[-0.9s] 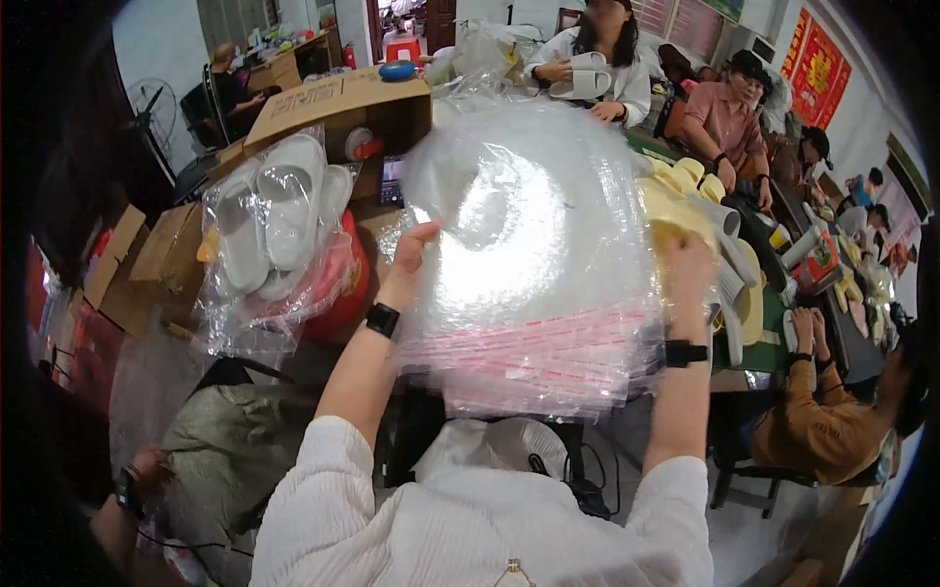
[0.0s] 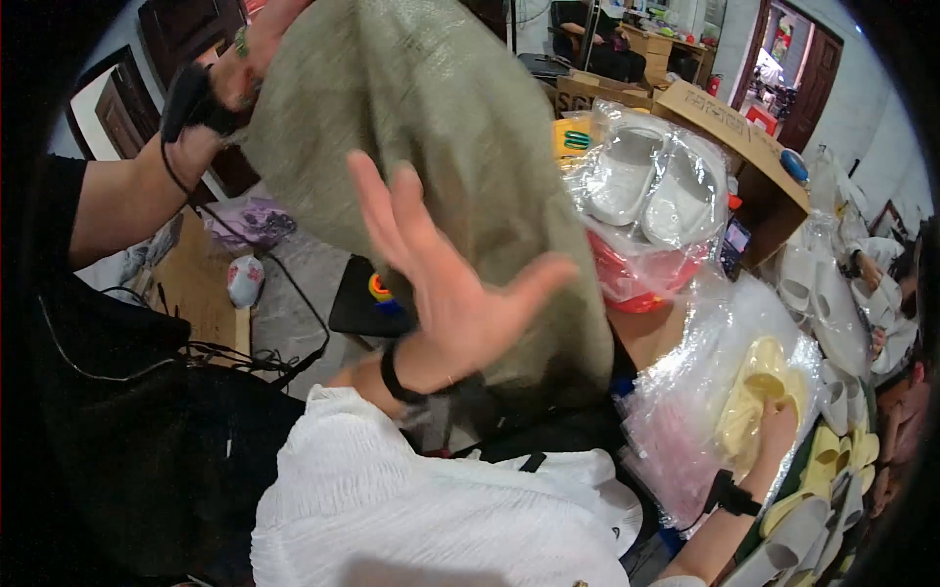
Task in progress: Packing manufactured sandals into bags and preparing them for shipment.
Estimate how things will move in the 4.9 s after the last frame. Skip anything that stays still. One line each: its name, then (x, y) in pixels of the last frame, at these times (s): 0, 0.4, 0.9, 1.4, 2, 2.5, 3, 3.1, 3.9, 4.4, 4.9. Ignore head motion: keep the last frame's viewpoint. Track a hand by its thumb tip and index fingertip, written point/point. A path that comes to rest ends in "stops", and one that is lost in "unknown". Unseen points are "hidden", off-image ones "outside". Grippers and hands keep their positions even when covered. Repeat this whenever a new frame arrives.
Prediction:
green woven sack: (441, 161) (470, 220) (628, 327) (643, 396) (638, 423) (600, 278) (452, 243) (445, 254) (546, 365) (518, 324) (460, 304)
wooden chair with black seat: (367, 301) (367, 301) (367, 301) (411, 266) (393, 273) (387, 267) stops
left hand: (559, 259)/(400, 161) (534, 241)/(471, 188) (598, 411)/(611, 368) (457, 327)/(460, 314) (394, 353)/(400, 340) (517, 401)/(536, 352) (399, 232)/(418, 222) (336, 209)/(358, 200) (502, 331)/(510, 321) (480, 275)/(495, 253) (413, 202)/(428, 178)
right hand: (769, 399)/(781, 403) (640, 394)/(679, 341) (705, 372)/(730, 355) (744, 434)/(746, 411) (724, 436)/(733, 413) (667, 327)/(677, 306) (621, 399)/(631, 379) (594, 412)/(612, 392) (613, 364)/(606, 347) (545, 349)/(546, 332) (519, 398)/(517, 383)

